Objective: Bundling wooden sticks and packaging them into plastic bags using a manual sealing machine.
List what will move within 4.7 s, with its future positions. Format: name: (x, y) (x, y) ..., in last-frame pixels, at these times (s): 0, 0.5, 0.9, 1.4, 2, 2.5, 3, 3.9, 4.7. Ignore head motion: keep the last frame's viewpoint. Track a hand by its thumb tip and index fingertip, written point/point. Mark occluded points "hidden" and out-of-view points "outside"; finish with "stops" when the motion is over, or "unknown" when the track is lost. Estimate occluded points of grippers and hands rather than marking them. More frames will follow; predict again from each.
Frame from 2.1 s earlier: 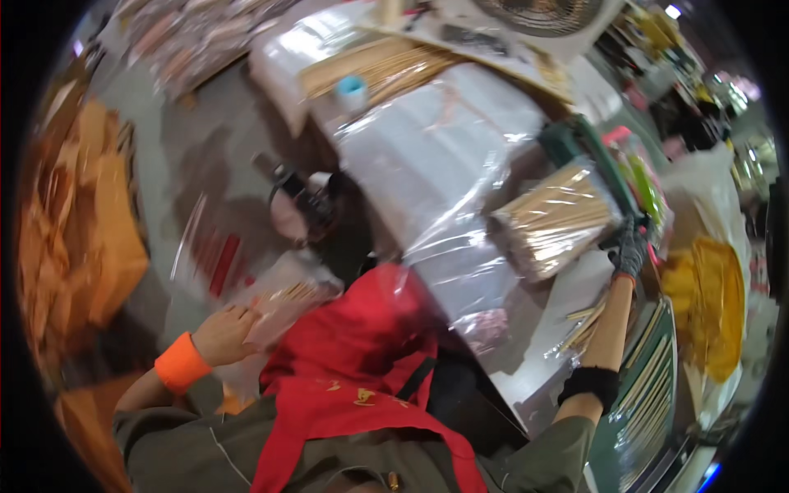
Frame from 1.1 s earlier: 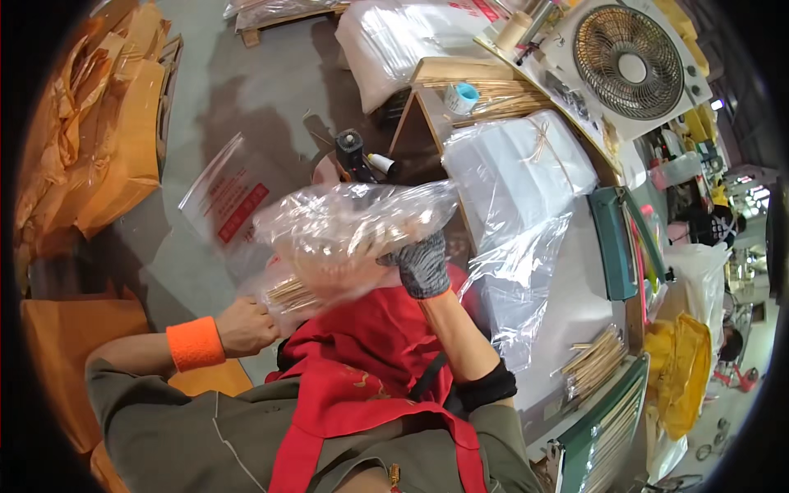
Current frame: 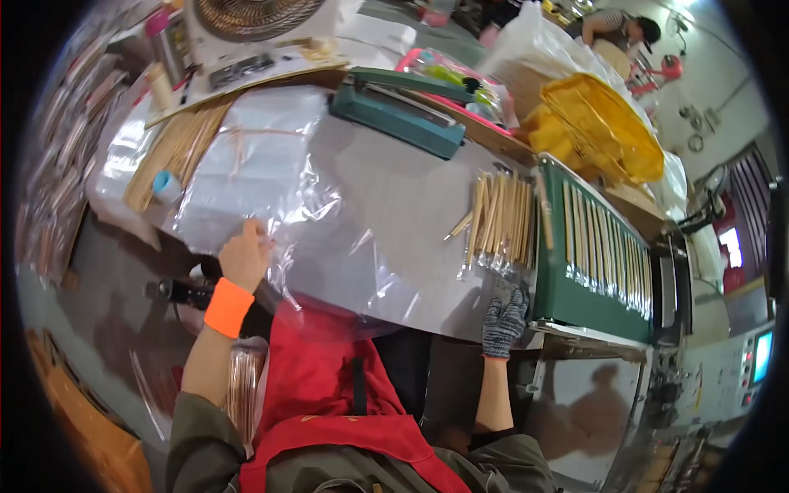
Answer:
clear plastic bag: (330, 265) (276, 168) (304, 156) (292, 166) stops
bundle of wrapped wooden sticks: (499, 222) (496, 219) (483, 224) (483, 224) (473, 222) (449, 220) (402, 227) (401, 236) (413, 228)
left hand: (273, 242)/(257, 227) (256, 118)/(256, 100) (308, 106)/(323, 83) (481, 431)/(481, 433) (479, 248)/(484, 247) (457, 236)/(434, 198) (373, 215)/(363, 194) (384, 233)/(374, 204) (381, 232)/(378, 205)
right hand: (498, 297)/(512, 282) (520, 262)/(519, 256) (499, 333)/(503, 321) (500, 306)/(505, 289) (516, 268)/(530, 260) (457, 256)/(465, 241) (474, 229)/(488, 221) (424, 255)/(432, 237) (401, 325)/(413, 293)

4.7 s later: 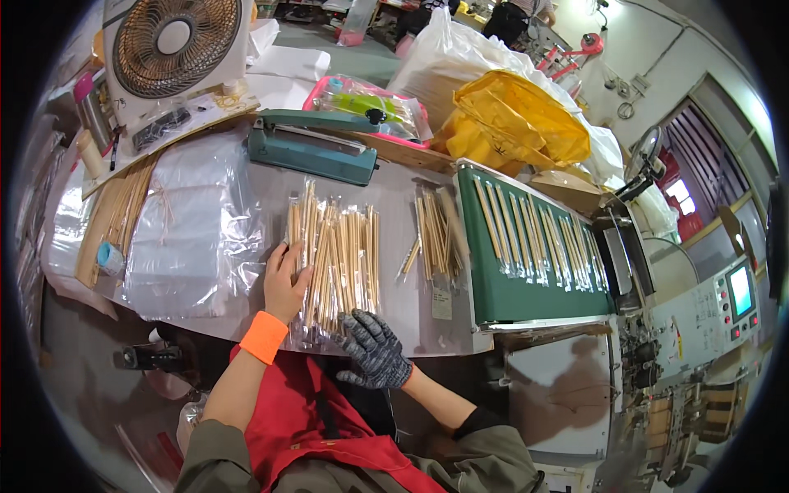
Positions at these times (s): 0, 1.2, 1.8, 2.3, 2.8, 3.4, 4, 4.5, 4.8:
bundle of wrapped wooden sticks: (333, 261) (365, 240) (356, 255) (350, 253) (360, 248) (368, 248) (399, 249) (329, 292) (323, 394)
single wrapped pair of sticks: hidden hidden hidden (588, 250) (588, 250) (560, 229) hidden hidden hidden
left hand: (305, 270)/(297, 244) (349, 256)/(327, 224) outside/(278, 492) unknown
right hand: (344, 356)/(346, 324) (417, 246)/(438, 229) (399, 269)/(408, 247) (427, 231)/(442, 207) (496, 222)/(498, 213) (561, 242)/(561, 241) (455, 190)/(464, 187) (336, 277)/(340, 265) (354, 376)/(342, 359)

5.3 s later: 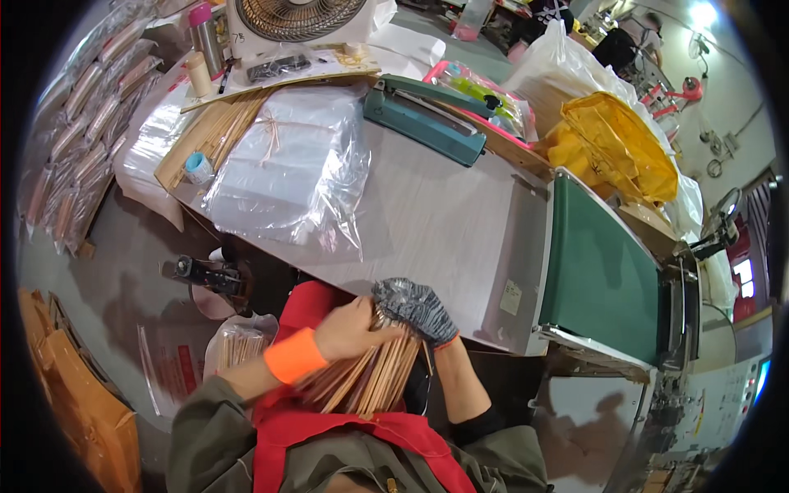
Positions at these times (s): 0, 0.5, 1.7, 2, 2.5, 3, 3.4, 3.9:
clear plastic bag: (308, 179) (341, 212) (343, 323) (385, 246) (402, 199) (405, 231) (415, 197) (410, 167)
bundle of wrapped wooden sticks: (367, 364) (362, 365) (343, 344) (387, 244) (401, 216) (398, 249) (405, 227) (402, 187)
teal manual heat sealer: (427, 121) (427, 121) (427, 121) (427, 121) (427, 121) (427, 121) (427, 121) (415, 104)
left hand: (398, 327)/(380, 296) (370, 266)/(362, 267) (306, 386)/(308, 382) (316, 236)/(324, 227) (324, 139)/(314, 129) (390, 198)/(378, 175) (412, 187)/(412, 177) (420, 137)/(417, 147)
right hand: (394, 307)/(384, 293) (385, 313)/(376, 299) (386, 394)/(376, 385) (429, 272)/(431, 249) (506, 224)/(490, 211) (429, 228)/(439, 194) (453, 119)/(450, 111) (479, 118)/(481, 106)

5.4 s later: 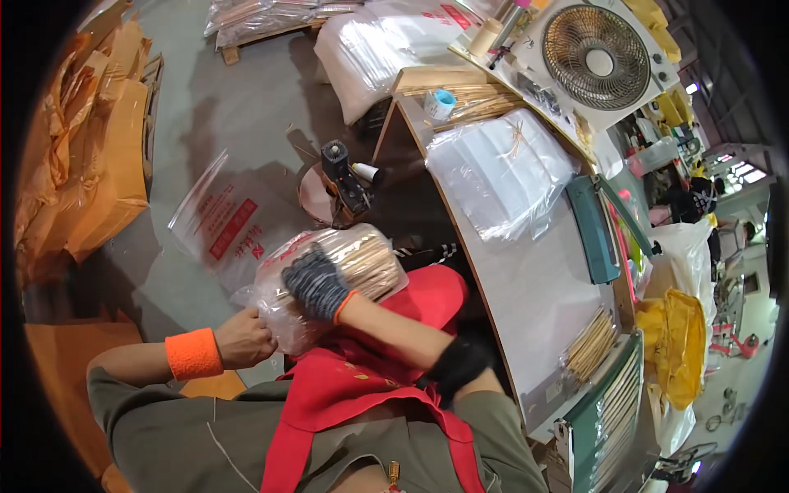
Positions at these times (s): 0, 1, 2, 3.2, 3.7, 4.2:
large translucent sack with red print: (308, 296) (223, 209) (229, 191) (221, 220) (212, 236) (188, 257)
black and yellow portable bag stitcher: (346, 180) (346, 180) (362, 184) (280, 113) (226, 149) (199, 182)
left hand: (261, 350)/(265, 343) (136, 315)/(130, 312) (287, 137)/(285, 137) (253, 193)/(247, 186) (249, 199)/(246, 196) (213, 251)/(208, 248)
right hand: (300, 289)/(293, 274) (311, 99)/(304, 97) (345, 201)/(347, 190) (292, 113)/(291, 109) (238, 140)/(243, 148) (204, 175)/(207, 175)

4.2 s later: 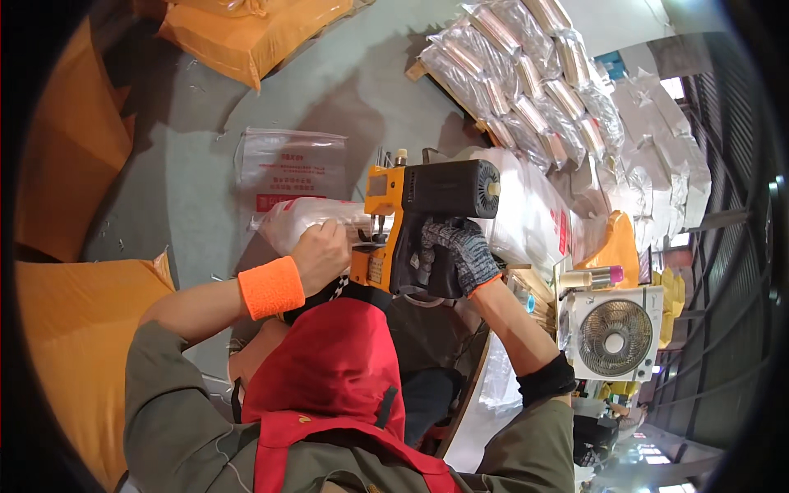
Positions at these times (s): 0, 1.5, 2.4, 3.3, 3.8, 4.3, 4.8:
large translucent sack with red print: (308, 227) (360, 241) (333, 239) (622, 24) (623, 58) (608, 67) (629, 59)
black and yellow portable bag stitcher: (422, 224) (471, 196) (400, 281) stops
left hand: (337, 253)/(335, 245) (225, 298)/(233, 303) (273, 296)/(268, 316) outside (608, 55)/(606, 52) (566, 28)/(560, 33) (592, 13)/(587, 10)
right hand: (430, 225)/(428, 226) (450, 232)/(467, 209) (387, 281)/(392, 278) (571, 92)/(562, 94) (585, 61)/(580, 62) (619, 120)/(618, 121) (644, 83)/(643, 85)

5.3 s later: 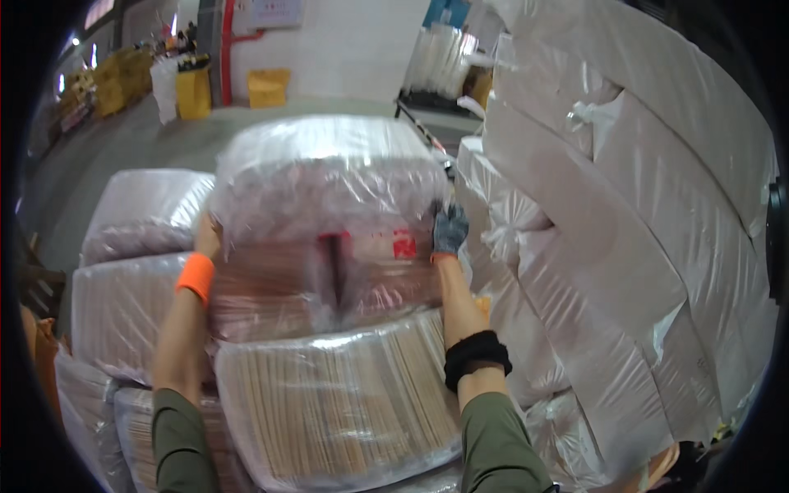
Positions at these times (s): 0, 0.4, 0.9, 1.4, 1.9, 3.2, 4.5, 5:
large translucent sack with red print: (330, 179) (361, 189) (357, 203) hidden hidden hidden hidden hidden
left hand: (224, 219)/(220, 214) (258, 246)/(256, 221) (271, 327)/(267, 298) unknown
right hand: (439, 205)/(446, 211) (481, 216)/(491, 223) outside unknown

